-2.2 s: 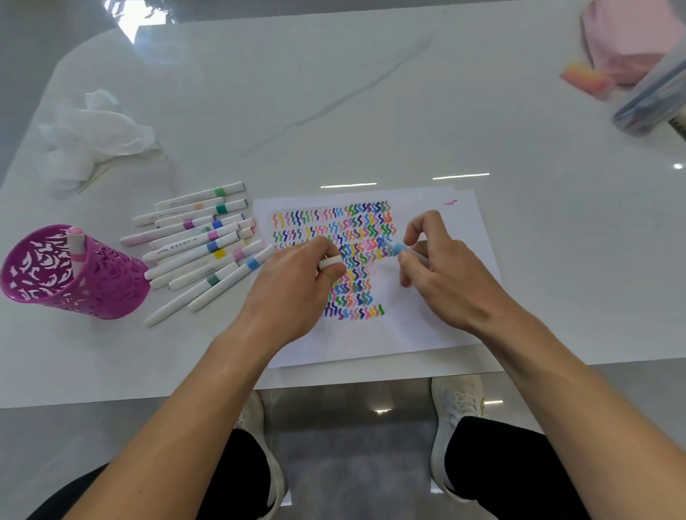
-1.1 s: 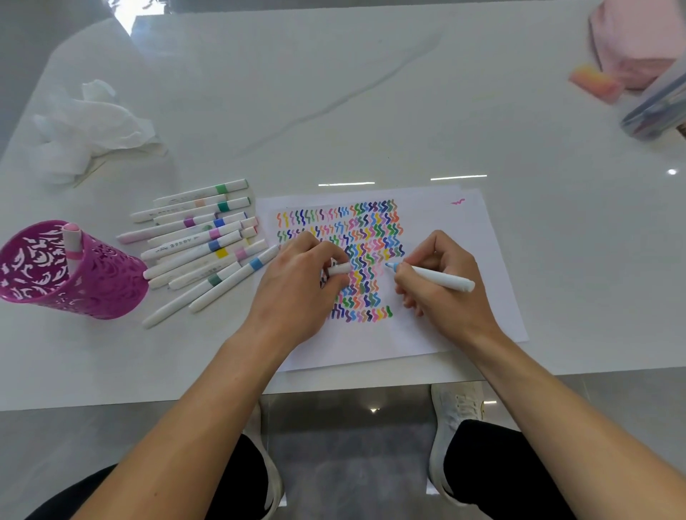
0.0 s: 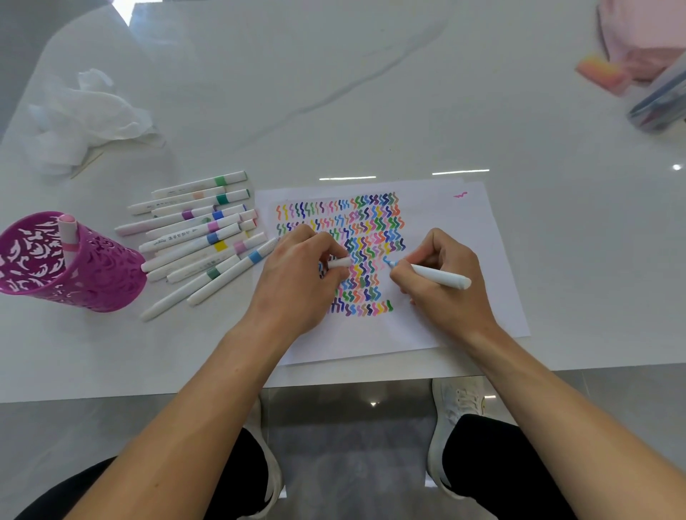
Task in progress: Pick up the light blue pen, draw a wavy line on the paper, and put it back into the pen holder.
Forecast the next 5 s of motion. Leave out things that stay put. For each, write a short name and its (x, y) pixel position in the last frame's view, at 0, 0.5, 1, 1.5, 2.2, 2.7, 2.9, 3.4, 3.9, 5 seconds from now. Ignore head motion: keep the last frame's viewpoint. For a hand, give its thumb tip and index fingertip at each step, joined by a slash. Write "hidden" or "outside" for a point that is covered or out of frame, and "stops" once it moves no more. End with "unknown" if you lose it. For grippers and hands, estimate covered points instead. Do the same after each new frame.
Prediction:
white marker with light blue band: (431, 273) (437, 271) (442, 238) (425, 242) (407, 243) (403, 232) (409, 225) (412, 229) (415, 237) (82, 161)
white cap of light blue marker: (339, 263) (338, 263) (340, 265) (343, 251) (355, 257) (356, 253) (362, 248) (363, 250) (366, 259) (73, 147)
left hand: (348, 266)/(343, 254) (348, 265)/(343, 252) (351, 265)/(335, 242) (352, 249)/(344, 242) (362, 258)/(360, 251) (365, 253)/(365, 263) (368, 248)/(369, 262) (369, 249)/(375, 256) (374, 256)/(383, 261) (78, 171)/(71, 135)
right hand: (395, 266)/(411, 269) (395, 259)/(409, 262) (406, 236)/(407, 227) (389, 241)/(390, 238) (376, 247)/(374, 245) (401, 214)/(378, 234) (407, 208)/(379, 229) (407, 214)/(378, 232) (407, 229)/(380, 243) (385, 236)/(372, 237)

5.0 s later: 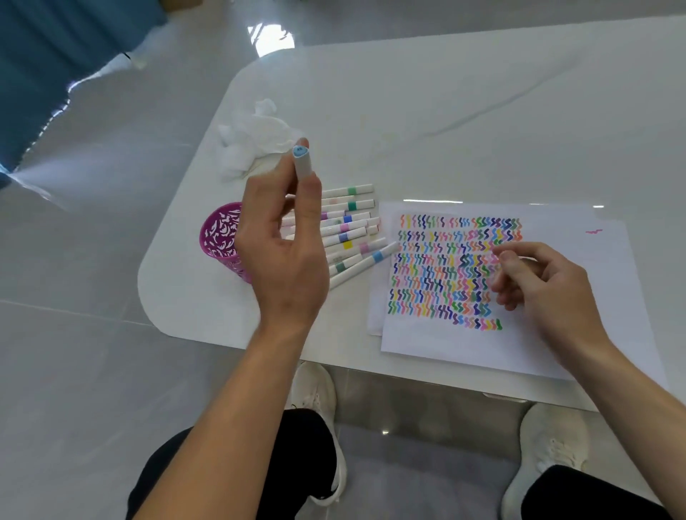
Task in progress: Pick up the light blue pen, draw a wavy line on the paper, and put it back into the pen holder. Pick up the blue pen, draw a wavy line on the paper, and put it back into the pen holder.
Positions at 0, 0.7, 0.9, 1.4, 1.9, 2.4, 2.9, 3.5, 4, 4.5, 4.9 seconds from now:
white marker with light blue band: (303, 166) (249, 210) (254, 219) (251, 223) stops
white marker with blue band: (362, 266) (362, 266) (362, 266) (362, 266) (362, 266) (373, 256) (399, 236) (525, 293) (530, 309) (525, 300) (523, 301)
white cap of light blue marker: (301, 157) (249, 203) (254, 213) stops
white cap of blue marker: (390, 249) (390, 249) (390, 249) (390, 249) (390, 249) (389, 249) (417, 220) (489, 260) (489, 296) hidden hidden
left hand: (305, 173)/(302, 148) (247, 204)/(248, 197) (251, 211)/(251, 209) (272, 217)/(262, 187) (366, 253)/(368, 240) (379, 252)/(372, 245) (404, 228)/(406, 215) (510, 263)/(488, 263) (502, 288)/(496, 314) (501, 279)/(502, 306) (502, 279)/(500, 307)
right hand: (506, 254)/(493, 253) (502, 262)/(487, 261) (501, 262)/(486, 261) (501, 262)/(486, 262) (511, 260)/(496, 258) (523, 261)/(507, 261) (535, 261)/(518, 258) (503, 289)/(502, 273) (499, 305)/(504, 303) (500, 297)/(515, 307) (503, 297)/(517, 309)

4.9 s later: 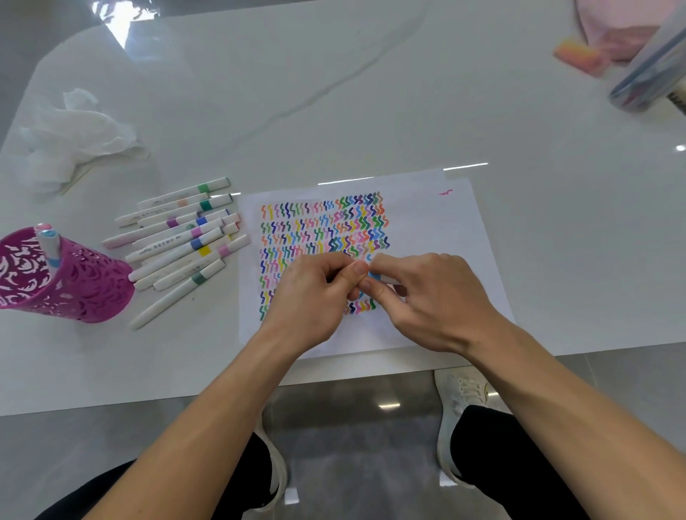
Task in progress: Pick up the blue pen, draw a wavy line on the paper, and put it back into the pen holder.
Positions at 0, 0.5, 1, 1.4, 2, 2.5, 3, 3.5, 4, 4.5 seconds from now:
white marker with blue band: (384, 278) (403, 257) (433, 250) (425, 260) (420, 264) (423, 268) (429, 265) (425, 241) (409, 246) (402, 254)
left hand: (361, 259)/(365, 288) (341, 244)/(349, 256) (351, 270)/(350, 257) (349, 275)/(346, 261) (347, 275)/(345, 263) (348, 273)/(346, 262) (349, 273)/(348, 261) (344, 258)/(356, 254) (343, 265)/(361, 262) (340, 270)/(363, 277)
right hand: (363, 278)/(380, 286) (385, 247)/(396, 236) (389, 231)/(388, 241) (389, 250)/(398, 247) (385, 252)/(397, 258) (383, 258)/(399, 265) (389, 253)/(401, 257) (392, 240)/(379, 241) (379, 248)/(382, 249) (374, 256)/(369, 258)

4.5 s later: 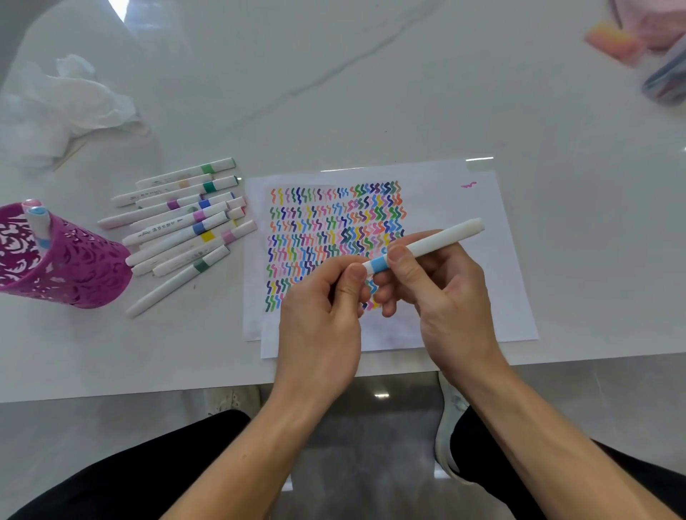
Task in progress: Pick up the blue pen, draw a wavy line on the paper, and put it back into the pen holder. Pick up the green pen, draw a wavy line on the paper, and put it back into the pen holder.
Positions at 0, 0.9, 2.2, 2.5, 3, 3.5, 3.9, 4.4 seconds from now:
white marker with blue band: (424, 247) (252, 229) (45, 234) (43, 238) (38, 244) stops
white marker with gray-green band: (178, 281) (178, 281) (178, 281) (178, 281) (178, 281) (188, 281) (194, 291) (285, 219)
white cap of blue marker: (366, 269) (216, 216) (41, 230) stops
white cap of gray-green marker: (217, 254) (217, 254) (217, 254) (217, 254) (217, 254) (233, 257) (242, 272) (290, 213)
left hand: (356, 262)/(381, 271) (234, 206)/(231, 203) (27, 235)/(14, 200) (86, 227)/(21, 182) (211, 271)/(208, 243) (212, 279)/(217, 259) (229, 278)/(233, 260) (288, 223)/(293, 189)
right hand: (394, 248)/(388, 250) (401, 235)/(399, 239) (388, 248)/(386, 248) (389, 249)/(387, 248) (394, 245)/(392, 244) (394, 246)/(392, 246) (395, 247)/(393, 246) (373, 254)/(376, 250)

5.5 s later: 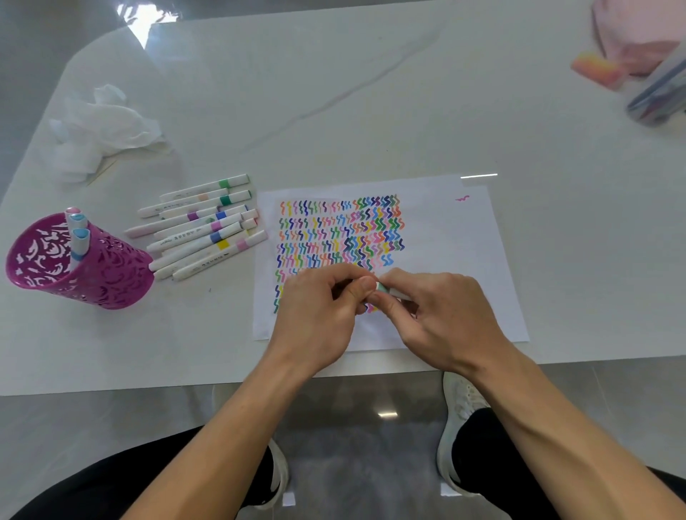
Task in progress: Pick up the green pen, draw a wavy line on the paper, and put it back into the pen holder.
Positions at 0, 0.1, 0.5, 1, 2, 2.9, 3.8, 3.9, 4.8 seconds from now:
white marker with gray-green band: (394, 294) (396, 294) (433, 269) (445, 251) (439, 265) (454, 252) (414, 279) (413, 279) (344, 261)
white cap of gray-green marker: hidden hidden hidden (349, 281) (347, 282) (347, 278) (354, 287) (353, 287) (300, 274)
left hand: (366, 277)/(377, 280) (364, 279)/(377, 281) (352, 264)/(358, 260) (350, 286)/(359, 275) (351, 283)/(355, 275) (358, 271)/(362, 267) (358, 282)/(366, 275) (359, 283)/(367, 277) (309, 266)/(314, 264)
right hand: (373, 291)/(383, 296) (372, 293)/(388, 301) (413, 256)/(419, 239) (411, 240)/(401, 249) (403, 257)/(414, 261) (412, 246)/(413, 245) (390, 272)/(385, 275) (390, 272)/(384, 277) (370, 284)/(381, 296)

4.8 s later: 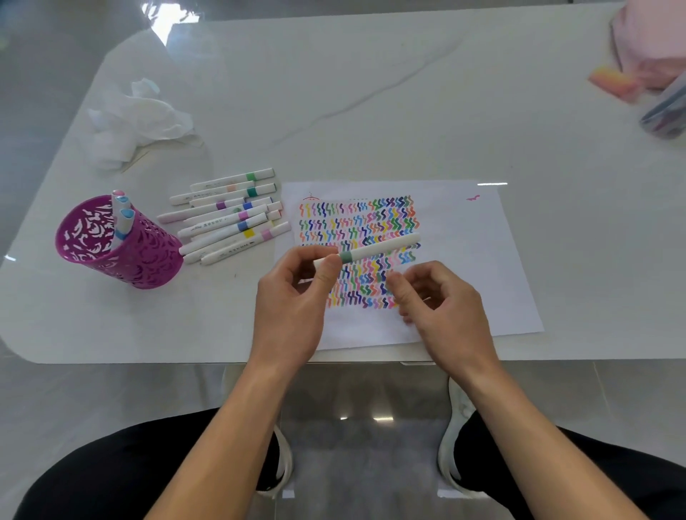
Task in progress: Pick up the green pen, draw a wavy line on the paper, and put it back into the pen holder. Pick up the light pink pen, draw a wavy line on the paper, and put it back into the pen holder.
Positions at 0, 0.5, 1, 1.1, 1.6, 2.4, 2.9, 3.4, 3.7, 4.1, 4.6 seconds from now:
white marker with gray-green band: (368, 251) (306, 253) (94, 214) (76, 214) (127, 226) (118, 233) stops
white marker with light pink band: (247, 243) (247, 243) (247, 243) (247, 243) (247, 243) (247, 243) (247, 243) (258, 262) (274, 242) (304, 243) (360, 263)
white cap of gray-green marker: (326, 262) (269, 247) (94, 214) (72, 213) (127, 223) (118, 229) stops
left hand: (335, 254)/(340, 253) (275, 241)/(277, 231) (95, 212)/(66, 174) (74, 212)/(50, 176) (118, 228)/(99, 196) (225, 250)/(216, 215) (265, 254)/(257, 219) (277, 256)/(269, 251) (272, 248)/(267, 227) (307, 237)/(303, 209) (362, 256)/(350, 226)
right hand: (391, 274)/(400, 286) (393, 261)/(390, 275) (378, 271)/(381, 283) (377, 271)/(380, 282) (376, 271)/(380, 284) (378, 272)/(382, 285) (376, 273)/(379, 284) (387, 269)/(389, 280) (390, 267)/(393, 279) (383, 271)/(384, 283) (367, 279)/(377, 277)

